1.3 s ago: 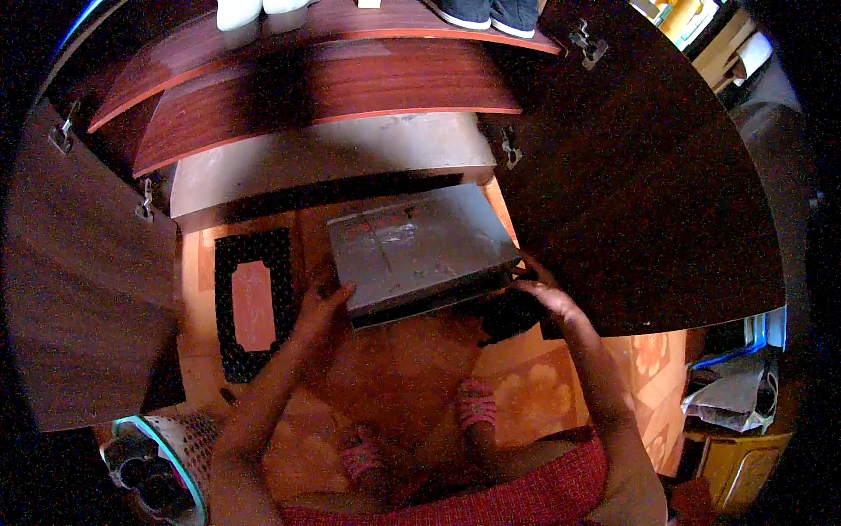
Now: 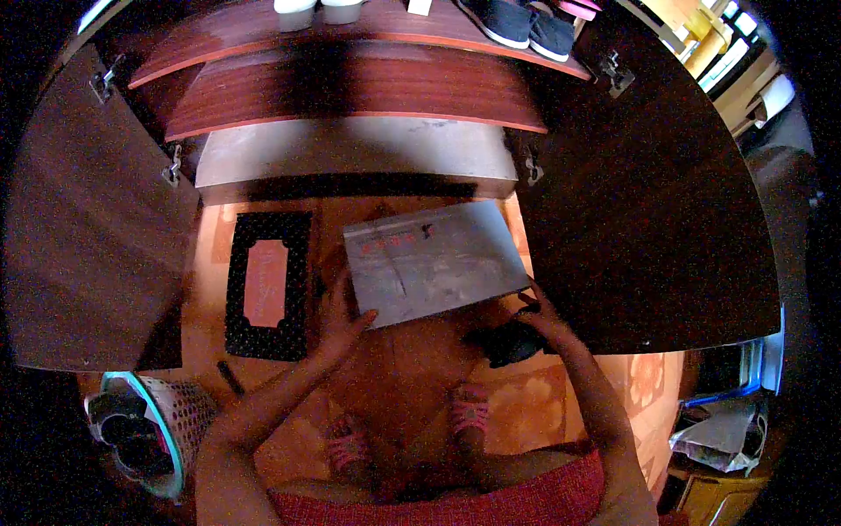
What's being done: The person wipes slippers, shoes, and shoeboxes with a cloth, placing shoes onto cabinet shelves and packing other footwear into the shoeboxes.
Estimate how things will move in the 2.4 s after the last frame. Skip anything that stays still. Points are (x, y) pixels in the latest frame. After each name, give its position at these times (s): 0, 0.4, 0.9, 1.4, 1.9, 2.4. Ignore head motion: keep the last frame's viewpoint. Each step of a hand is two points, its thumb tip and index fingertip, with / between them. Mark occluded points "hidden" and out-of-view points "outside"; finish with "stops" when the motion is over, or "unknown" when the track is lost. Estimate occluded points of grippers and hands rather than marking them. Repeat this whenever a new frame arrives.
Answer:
black and blue cloth: (507, 343) (533, 280) (359, 246) (296, 156) (287, 149) (277, 153)
left hand: (372, 304)/(356, 279) (402, 327)/(416, 302) (352, 260)/(341, 225) (288, 178)/(275, 171) (261, 216)/(259, 209) (295, 226)/(280, 212)
right hand: (516, 318)/(527, 277) (565, 234)/(546, 229) (370, 256)/(375, 219) (339, 183)/(340, 172) (293, 190)/(292, 172) (277, 164)/(276, 138)

